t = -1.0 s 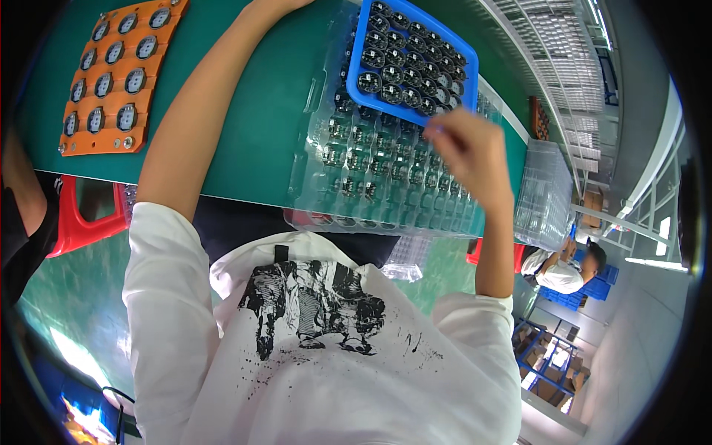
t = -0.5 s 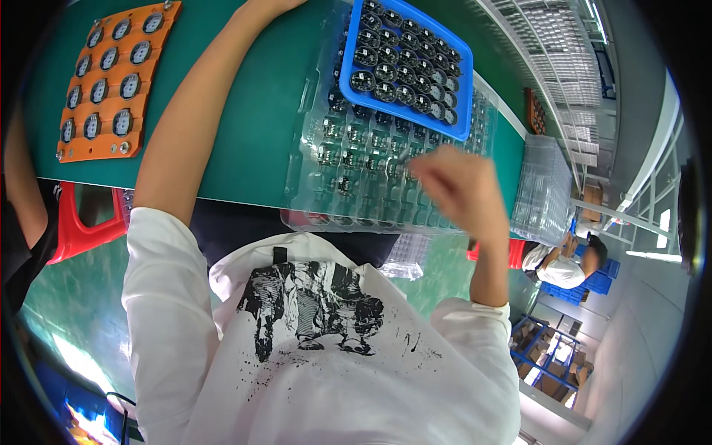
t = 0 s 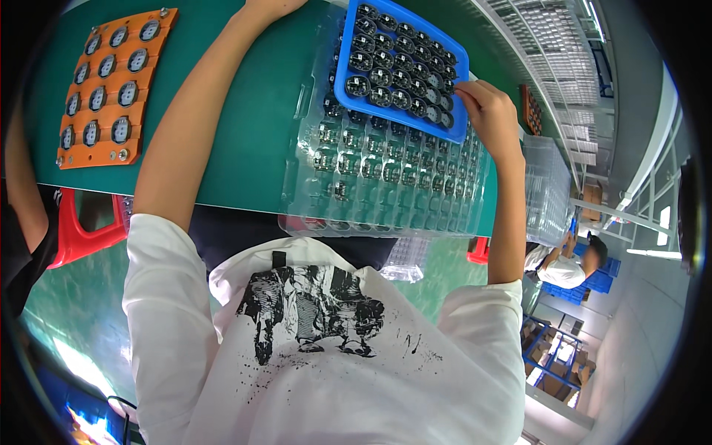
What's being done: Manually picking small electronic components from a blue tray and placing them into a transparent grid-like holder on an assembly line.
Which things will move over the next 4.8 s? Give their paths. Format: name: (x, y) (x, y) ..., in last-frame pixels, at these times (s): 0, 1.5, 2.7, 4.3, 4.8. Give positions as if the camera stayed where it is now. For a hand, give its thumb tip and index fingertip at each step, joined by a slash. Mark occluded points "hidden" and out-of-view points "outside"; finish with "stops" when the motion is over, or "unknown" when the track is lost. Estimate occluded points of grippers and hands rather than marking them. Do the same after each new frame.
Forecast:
small round black component: (340, 189) (340, 189) (346, 191) (439, 82) (440, 81)
right hand: (460, 92)/(460, 87) (459, 96)/(455, 88) (363, 206)/(362, 198) (449, 85)/(449, 78) (452, 84)/(452, 79)

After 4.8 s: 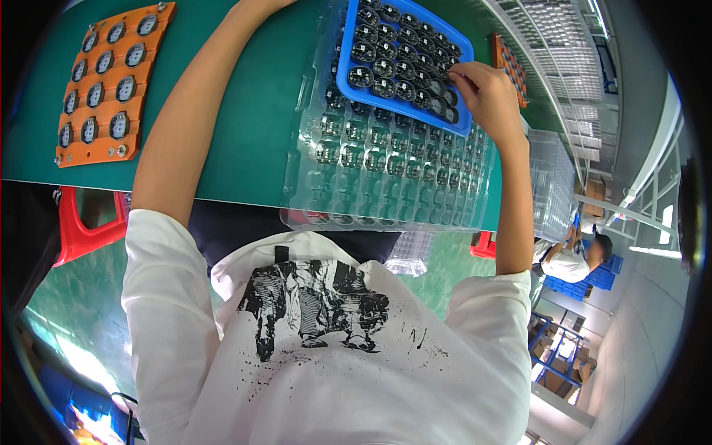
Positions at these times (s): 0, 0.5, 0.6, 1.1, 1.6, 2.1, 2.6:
right hand: (455, 75)/(456, 70) (452, 76)/(452, 71) (452, 75)/(452, 71) (448, 78)/(447, 70) (447, 76)/(444, 70) (454, 82)/(458, 69) (496, 141)/(499, 143)

